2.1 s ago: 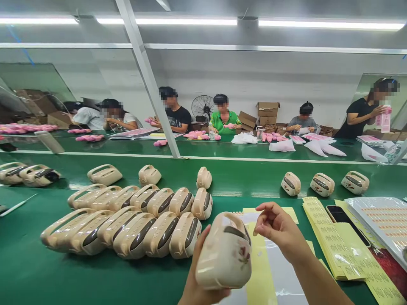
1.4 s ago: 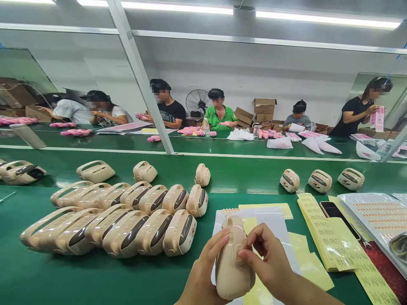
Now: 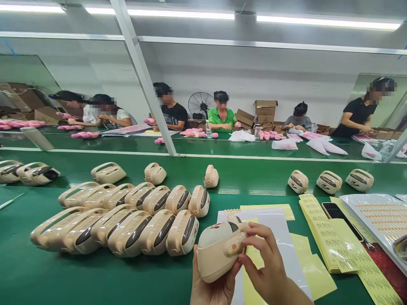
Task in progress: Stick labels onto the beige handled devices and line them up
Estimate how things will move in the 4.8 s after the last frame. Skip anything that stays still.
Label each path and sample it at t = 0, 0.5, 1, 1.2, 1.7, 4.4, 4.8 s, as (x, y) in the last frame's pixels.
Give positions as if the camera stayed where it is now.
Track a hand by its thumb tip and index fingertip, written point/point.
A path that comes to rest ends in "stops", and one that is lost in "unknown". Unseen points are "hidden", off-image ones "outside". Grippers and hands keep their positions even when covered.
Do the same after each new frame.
left hand: (204, 248)/(230, 232) (197, 255)/(217, 238) (198, 252)/(219, 235) (195, 251)/(218, 231) (195, 252)/(220, 235) unknown
right hand: (245, 255)/(241, 246) (245, 254)/(235, 252) (244, 252)/(233, 254) (243, 255)/(231, 261) (240, 254)/(230, 255) (252, 210)/(257, 214) (224, 252)/(232, 252)

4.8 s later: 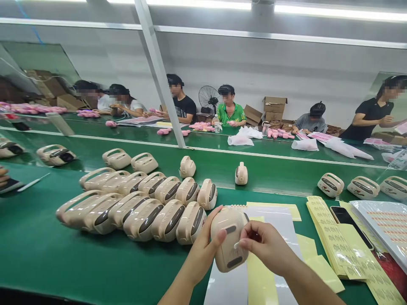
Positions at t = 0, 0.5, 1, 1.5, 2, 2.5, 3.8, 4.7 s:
beige handled device: (230, 240) (231, 240) (224, 238) (226, 239) (235, 232) (237, 233) (246, 232) (241, 224)
left hand: (223, 225)/(223, 207) (225, 226)/(224, 208) (211, 220)/(218, 209) (216, 223)/(217, 211) (233, 224)/(225, 205) (237, 224)/(227, 205) (242, 221)/(237, 201) (236, 208)/(234, 194)
right hand: (235, 247)/(242, 248) (239, 241)/(241, 243) (261, 223)/(262, 229) (265, 245)/(262, 244) (253, 243)/(244, 233) (257, 241)/(247, 236) (263, 239)/(255, 243) (262, 239)/(255, 243)

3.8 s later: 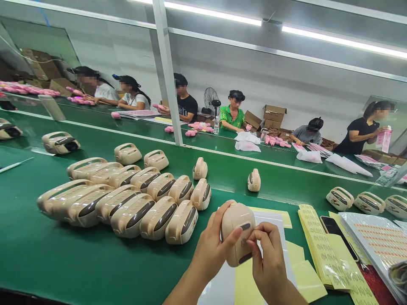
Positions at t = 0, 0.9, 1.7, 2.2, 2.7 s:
beige handled device: (238, 234) (234, 226) (237, 229) (237, 228) (240, 235)
left hand: (237, 222)/(232, 203) (231, 209)/(229, 196) (235, 211)/(233, 199) (234, 211)/(232, 199) (237, 217)/(236, 203)
right hand: (255, 242)/(247, 246) (255, 241)/(248, 244) (243, 231)/(243, 236) (247, 228)/(243, 234) (234, 241)/(248, 201)

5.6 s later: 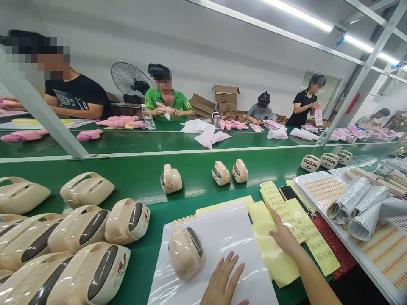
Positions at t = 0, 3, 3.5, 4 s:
beige handled device: (221, 173) (224, 191) stops
beige handled device: (170, 179) (170, 179) (183, 174) (183, 197)
right hand: (272, 231)/(272, 208) (231, 187)/(232, 187) (188, 173)/(195, 171) (199, 197)/(201, 195)

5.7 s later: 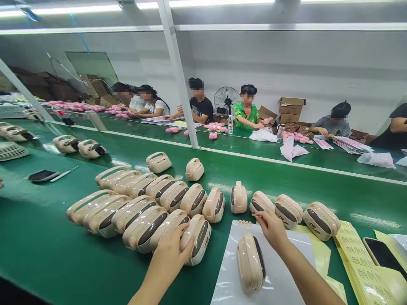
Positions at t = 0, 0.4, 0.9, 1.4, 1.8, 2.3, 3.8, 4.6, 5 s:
beige handled device: (195, 240) (211, 299) (216, 280) (228, 270) (231, 277) (229, 284) (230, 284) outside outside
left hand: (192, 237)/(190, 227) (203, 283)/(210, 241) outside/(200, 239) (196, 262)/(223, 244) (202, 264)/(224, 250) (206, 266)/(235, 262) (208, 266)/(231, 258) outside/(253, 290) outside/(255, 286)
right hand: (258, 220)/(252, 218) (224, 257)/(218, 218) (261, 239)/(268, 212) (254, 287)/(256, 296) (258, 286)/(258, 295) (250, 287)/(260, 285) (243, 287)/(259, 239) outside/(260, 300) outside

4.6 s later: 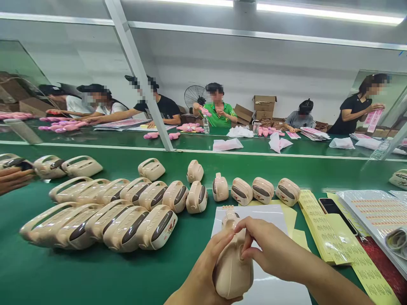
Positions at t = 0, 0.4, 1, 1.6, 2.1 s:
left hand: (230, 297)/(229, 238) (235, 295)/(231, 235) (236, 293)/(227, 236) (238, 298)/(228, 237) outside/(226, 238)
right hand: (249, 251)/(233, 240) (249, 251)/(231, 246) (247, 259)/(231, 242) (245, 245)/(234, 226) (242, 268)/(224, 248)

